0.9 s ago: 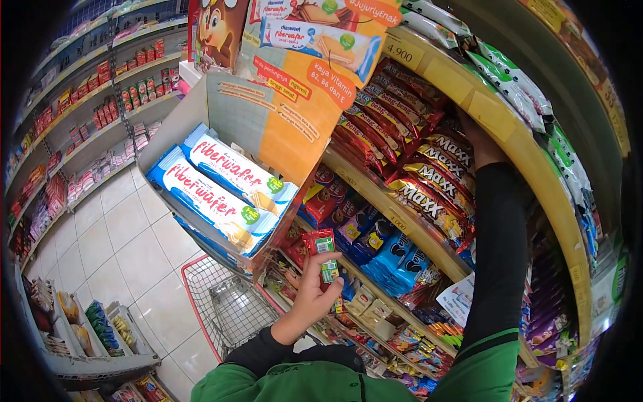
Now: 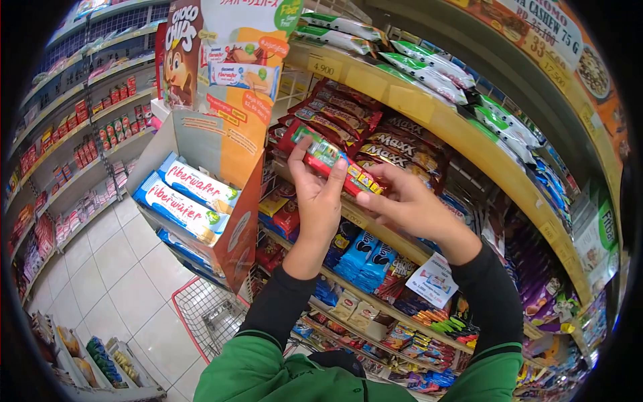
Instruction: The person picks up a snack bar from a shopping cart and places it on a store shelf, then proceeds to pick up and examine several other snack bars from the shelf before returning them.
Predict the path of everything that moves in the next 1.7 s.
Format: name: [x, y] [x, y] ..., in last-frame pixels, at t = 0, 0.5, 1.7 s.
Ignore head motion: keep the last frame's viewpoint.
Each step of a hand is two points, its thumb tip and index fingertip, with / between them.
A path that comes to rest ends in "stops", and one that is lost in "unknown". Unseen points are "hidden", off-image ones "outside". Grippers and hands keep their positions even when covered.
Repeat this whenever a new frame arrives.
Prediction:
red snack bar with green label: [333, 161] [344, 118] [346, 104]
left hand: [341, 159]/[312, 138] [314, 145]/[305, 127] [320, 134]/[296, 112]
right hand: [363, 196]/[363, 174] [375, 138]/[373, 122] [378, 115]/[382, 104]

